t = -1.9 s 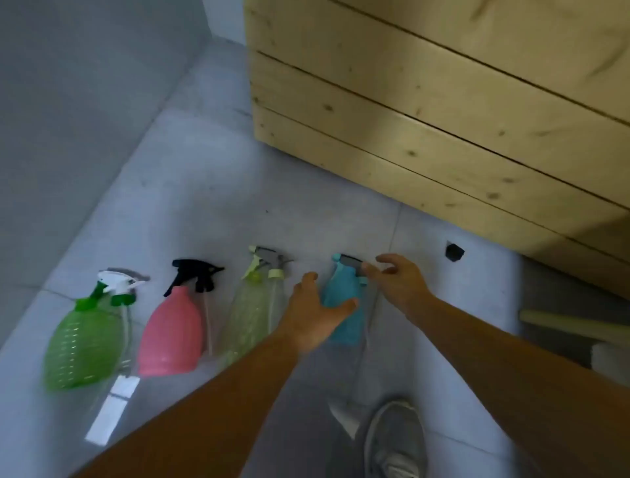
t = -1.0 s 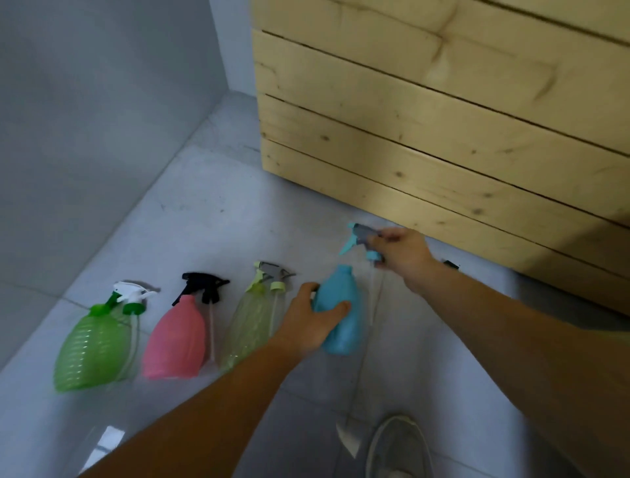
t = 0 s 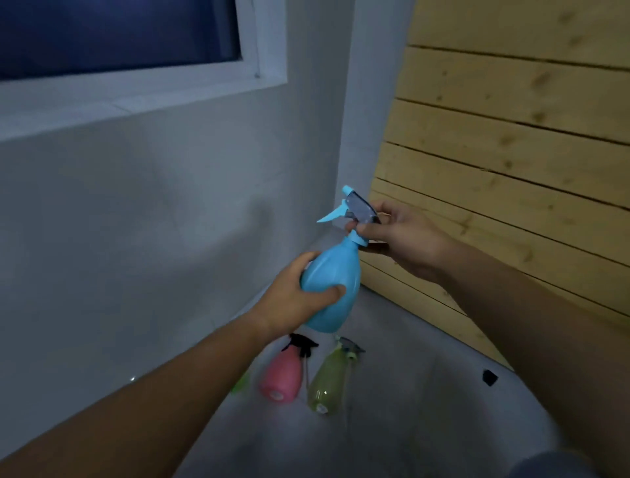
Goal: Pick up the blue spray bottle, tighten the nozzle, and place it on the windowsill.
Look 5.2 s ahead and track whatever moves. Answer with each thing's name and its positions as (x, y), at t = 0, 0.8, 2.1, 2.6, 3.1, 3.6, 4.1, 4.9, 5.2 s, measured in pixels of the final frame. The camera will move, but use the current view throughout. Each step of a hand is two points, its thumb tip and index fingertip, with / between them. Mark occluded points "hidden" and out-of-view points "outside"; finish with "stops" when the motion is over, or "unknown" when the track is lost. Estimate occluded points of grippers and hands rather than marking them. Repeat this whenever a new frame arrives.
blue spray bottle: (332, 286) (300, 286) (314, 292) (321, 294) (314, 302) (301, 294) (241, 176) (209, 53) (210, 54)
blue and grey spray nozzle: (357, 209) (335, 194) (328, 204) (318, 203) (308, 200) (308, 200) (207, 83) outside outside
left hand: (346, 289)/(332, 260) (312, 281)/(308, 257) (314, 269)/(320, 269) (319, 269)/(323, 272) (328, 283)/(335, 277) (324, 272)/(321, 260) (230, 172)/(240, 157) (210, 37)/(200, 33) (209, 43)/(199, 38)
right hand: (356, 228)/(354, 215) (332, 231)/(325, 203) (329, 225)/(324, 225) (327, 222)/(319, 223) (321, 219)/(308, 216) (316, 224)/(306, 216) (245, 175)/(251, 139) (219, 50)/(222, 32) (219, 56)/(225, 33)

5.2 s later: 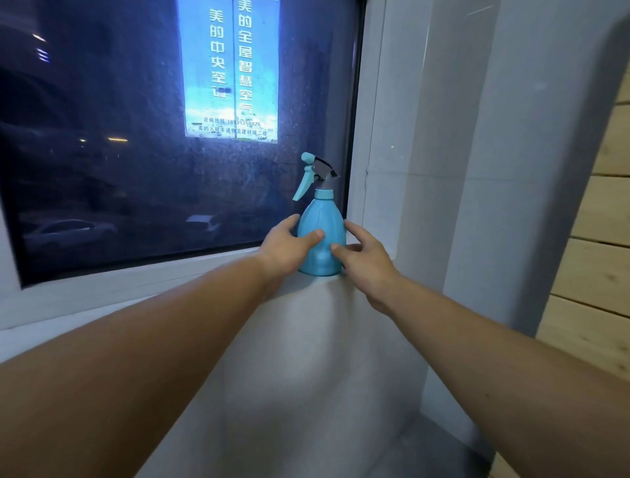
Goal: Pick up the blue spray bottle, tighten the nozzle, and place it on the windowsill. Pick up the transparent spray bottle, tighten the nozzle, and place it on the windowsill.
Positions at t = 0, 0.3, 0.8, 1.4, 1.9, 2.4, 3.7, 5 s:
left hand: (325, 232)/(312, 222) (316, 229)/(302, 222) (311, 227)/(283, 220) outside outside outside outside unknown
right hand: (334, 244)/(342, 219) (331, 242)/(341, 220) (354, 246)/(363, 229) outside outside outside outside outside

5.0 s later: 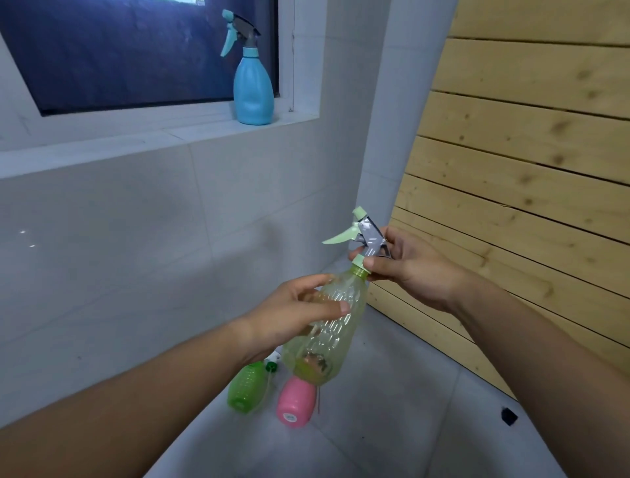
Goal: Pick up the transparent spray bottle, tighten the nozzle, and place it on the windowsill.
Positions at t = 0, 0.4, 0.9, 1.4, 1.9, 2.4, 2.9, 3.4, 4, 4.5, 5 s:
transparent yellowish spray bottle: (329, 327) (331, 334) (332, 331) (328, 323) (328, 321) (327, 319) (336, 322) (332, 310) (297, 247) (232, 131) (194, 81)
pale green and grey spray nozzle: (366, 232) (368, 239) (374, 234) (374, 228) (369, 232) (367, 225) (364, 223) (363, 217) (290, 146) (223, 21) outside
left hand: (351, 311)/(347, 284) (351, 317)/(357, 290) (353, 310)/(358, 285) (352, 304)/(352, 276) (353, 303)/(350, 275) (356, 301)/(348, 269) (353, 298)/(358, 291) (347, 294)/(350, 278) (295, 234)/(309, 217) (239, 127)/(230, 96) (193, 75)/(191, 67)
right hand: (362, 262)/(357, 244) (355, 262)/(353, 250) (353, 254)/(351, 246) (360, 258)/(351, 245) (356, 249)/(349, 249) (359, 249)/(352, 238) (361, 245)/(352, 239) (357, 248)/(352, 240) (318, 239)/(315, 224) (247, 129)/(245, 110) (210, 75)/(204, 62)

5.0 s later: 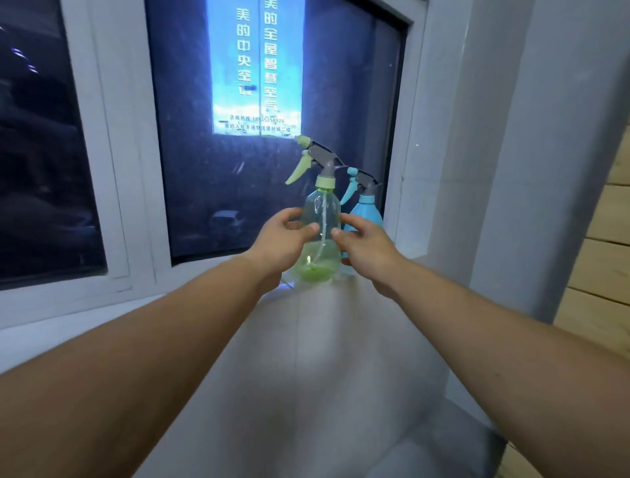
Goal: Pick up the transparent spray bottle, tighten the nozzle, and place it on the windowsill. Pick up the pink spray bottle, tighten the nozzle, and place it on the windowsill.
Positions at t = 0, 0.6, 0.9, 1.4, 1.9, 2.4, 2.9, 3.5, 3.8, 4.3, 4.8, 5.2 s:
black spray nozzle: outside outside outside outside outside outside outside outside outside (598, 427) (563, 455) outside
left hand: (317, 230)/(314, 219) (310, 231)/(307, 218) (311, 230)/(282, 214) (386, 363)/(377, 351) outside outside outside outside outside outside outside outside
right hand: (334, 230)/(328, 216) (329, 234)/(324, 217) (338, 235)/(342, 218) (432, 367)/(428, 357) outside outside outside outside outside (628, 463)/(622, 460) outside outside

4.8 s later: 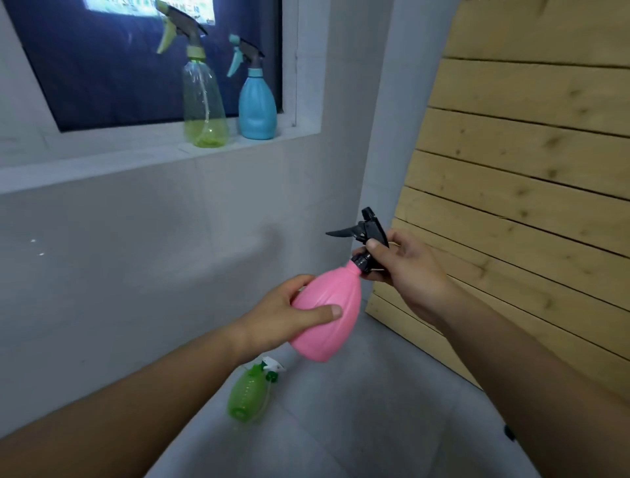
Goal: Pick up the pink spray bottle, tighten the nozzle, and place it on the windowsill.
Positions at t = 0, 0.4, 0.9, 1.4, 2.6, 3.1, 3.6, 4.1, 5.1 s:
pink spray bottle: (327, 312) (326, 315) (317, 318) (331, 313) (329, 318) (318, 295) (247, 202) (143, 107) (139, 118)
black spray nozzle: (368, 232) (366, 241) (360, 238) (362, 242) (347, 233) (322, 212) (241, 105) (111, 10) (102, 33)
left hand: (339, 311)/(332, 283) (336, 306)/(336, 285) (317, 295)/(336, 310) (333, 305)/(335, 282) (348, 303)/(336, 286) (327, 271)/(321, 268) (245, 191)/(239, 175) (137, 99)/(133, 95) (126, 106)/(92, 100)
right hand: (369, 243)/(365, 245) (361, 275)/(357, 252) (360, 273)/(349, 250) (356, 262)/(352, 261) (353, 255)/(339, 260) (348, 256)/(338, 253) (264, 199)/(267, 173) (155, 101)/(159, 85) (152, 117)/(170, 94)

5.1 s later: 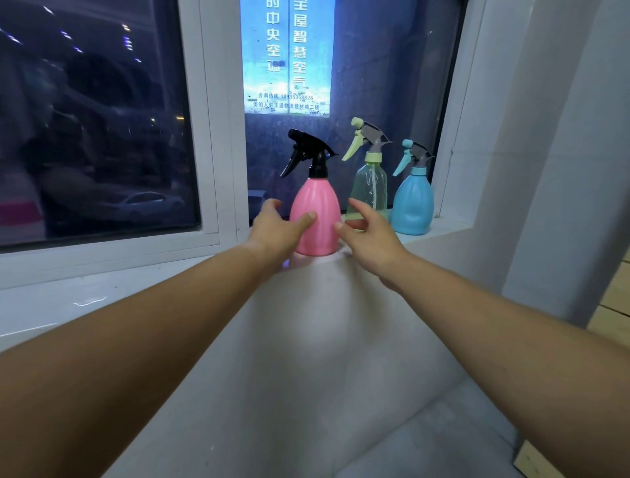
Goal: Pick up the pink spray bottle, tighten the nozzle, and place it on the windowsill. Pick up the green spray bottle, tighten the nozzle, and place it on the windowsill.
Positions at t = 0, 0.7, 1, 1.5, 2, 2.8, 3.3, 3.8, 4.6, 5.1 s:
white and green spray nozzle: outside outside outside outside outside (541, 413) outside (584, 429) (567, 442) (582, 451)
left hand: (314, 210)/(281, 201) (385, 403)/(373, 402) outside outside outside outside/(436, 469) outside/(451, 477) outside outside outside
right hand: (334, 221)/(349, 197) (426, 411)/(426, 409) outside outside outside (553, 422)/(549, 434) outside (601, 452)/(587, 458) outside/(551, 453) outside/(548, 465)

